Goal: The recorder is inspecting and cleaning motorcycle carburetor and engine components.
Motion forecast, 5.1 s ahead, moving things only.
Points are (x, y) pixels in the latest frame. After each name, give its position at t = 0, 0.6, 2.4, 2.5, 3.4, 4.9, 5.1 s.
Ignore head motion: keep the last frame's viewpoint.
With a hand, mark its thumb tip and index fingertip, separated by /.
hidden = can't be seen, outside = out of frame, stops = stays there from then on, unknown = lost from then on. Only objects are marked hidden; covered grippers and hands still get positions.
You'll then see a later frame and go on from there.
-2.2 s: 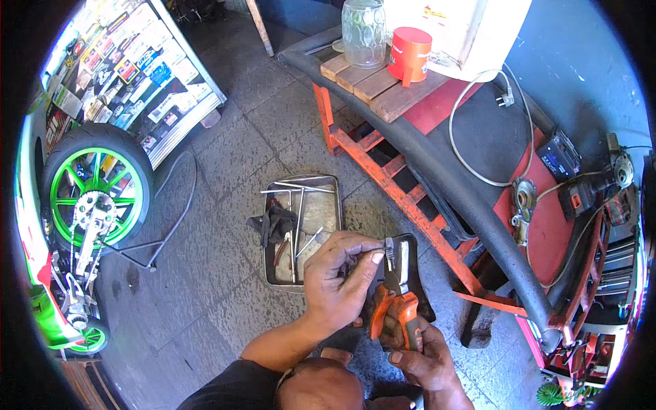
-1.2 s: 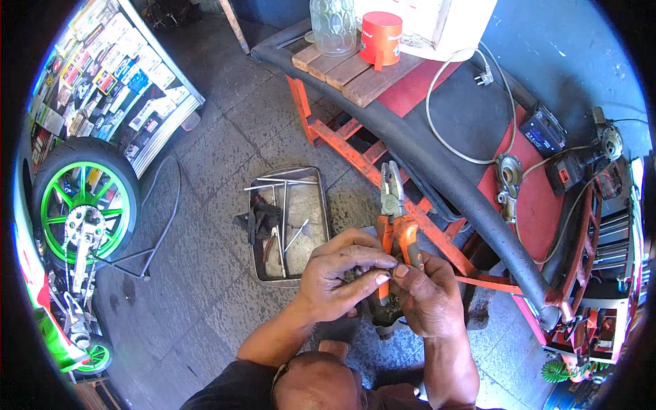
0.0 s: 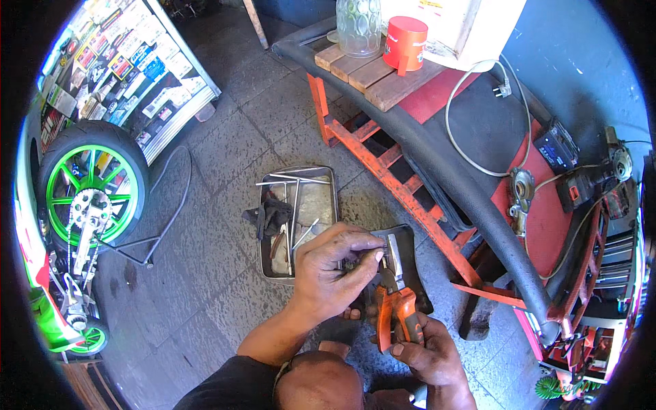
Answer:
orange-handled pliers: (397, 291) (398, 291) (401, 295) (401, 295) (441, 243) (396, 289) (394, 290)
small wire ring clip: (385, 253) (387, 254) (393, 260) (393, 260) (398, 258) (387, 253) (388, 254)
left hand: (377, 255)/(378, 244) (379, 257)/(379, 246) (383, 265)/(383, 257) (384, 265)/(384, 257) (390, 256)/(388, 258) (379, 255)/(378, 249) (379, 258)/(377, 252)
right hand: (390, 351)/(382, 323) (389, 351)/(380, 316) (391, 351)/(384, 327) (390, 351)/(383, 328) (408, 291)/(410, 280) (390, 349)/(385, 326) (386, 351)/(382, 330)

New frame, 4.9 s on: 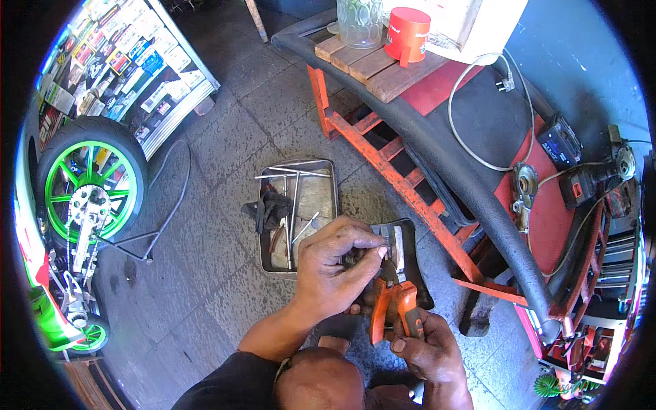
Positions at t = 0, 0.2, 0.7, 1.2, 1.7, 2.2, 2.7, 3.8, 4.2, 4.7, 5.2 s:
orange-handled pliers: (397, 285) (396, 286) (394, 287) (397, 290) (424, 253) (436, 228) (430, 226) (442, 223) (436, 284) (430, 292) (430, 292)
small wire ring clip: (388, 248) (390, 249) (386, 250) (389, 253) (391, 255) (395, 268) (401, 267) (404, 262) (381, 250) (389, 257) (394, 258)
left hand: (380, 250)/(379, 243) (380, 253)/(378, 247) (378, 253)/(376, 247) (382, 254)/(380, 249) (386, 254)/(384, 254) (388, 267)/(386, 265) (397, 268)/(403, 258) (395, 266)/(396, 263) (375, 248)/(373, 251) (385, 257)/(381, 260) (393, 264)/(388, 260)
right hand: (390, 346)/(386, 322) (386, 348)/(383, 327) (385, 347)/(375, 313) (388, 345)/(376, 314) (399, 304)/(401, 292) (407, 272)/(407, 257) (409, 272)/(406, 263) (407, 269)/(407, 267) (429, 324)/(429, 299) stops

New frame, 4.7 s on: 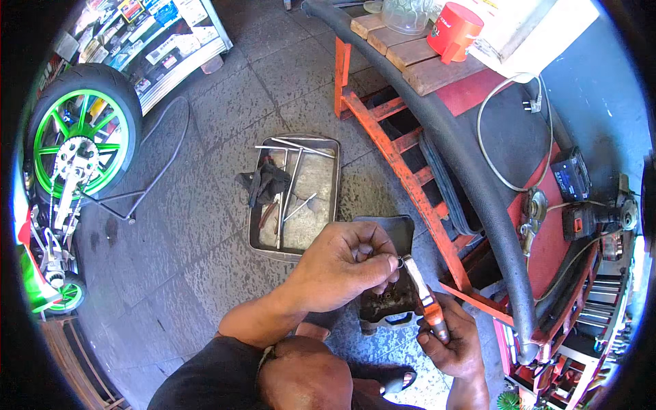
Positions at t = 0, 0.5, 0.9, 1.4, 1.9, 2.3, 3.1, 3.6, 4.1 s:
orange-handled pliers: (427, 299) (428, 299) (423, 303) (419, 305) (425, 303) (445, 289) (448, 235) (432, 257) (407, 294)
small wire ring clip: (400, 261) (404, 263) (403, 268) (400, 268) (407, 268) (410, 271) (415, 283) (401, 252) (406, 253)
left hand: (396, 261)/(390, 262) (403, 269)/(396, 263) (404, 287)/(393, 269) (404, 286)/(390, 271) (405, 278)/(399, 271) (405, 276)/(399, 278) (410, 287)/(405, 285) (395, 257)/(390, 250) (398, 255)/(398, 248)
right hand: (418, 340)/(421, 313) (419, 335)/(424, 310) (409, 333)/(422, 301) (408, 332)/(422, 303) (407, 335)/(417, 306) (419, 323)/(425, 303) (418, 284)/(418, 278) (417, 310)/(417, 305) (398, 368)/(389, 314)

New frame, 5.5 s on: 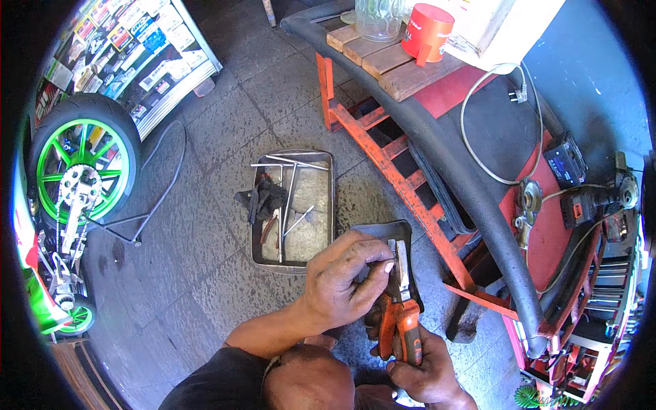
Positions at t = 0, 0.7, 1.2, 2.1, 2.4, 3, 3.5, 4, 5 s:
orange-handled pliers: (401, 301) (430, 267) (440, 219) (443, 217) (417, 248) (395, 289) (396, 290) (395, 290) (397, 282)
small wire ring clip: (395, 260) (394, 259) (397, 267) (404, 266) (386, 247) (385, 249) (386, 250) (385, 250) (382, 240)
left hand: (386, 262)/(387, 252) (387, 259)/(387, 254) (388, 263)/(390, 255) (397, 271)/(396, 260) (380, 253)/(377, 244) (376, 252)/(375, 241) (375, 253)/(376, 244) (375, 253)/(376, 242) (375, 241)/(371, 238)
right hand: (390, 369)/(379, 331) (397, 326)/(401, 313) (402, 275)/(403, 270) (405, 272)/(407, 266) (398, 316)/(405, 303) (380, 362)/(386, 332) (383, 362)/(383, 326) (382, 359)/(385, 329) (385, 354)/(389, 327)

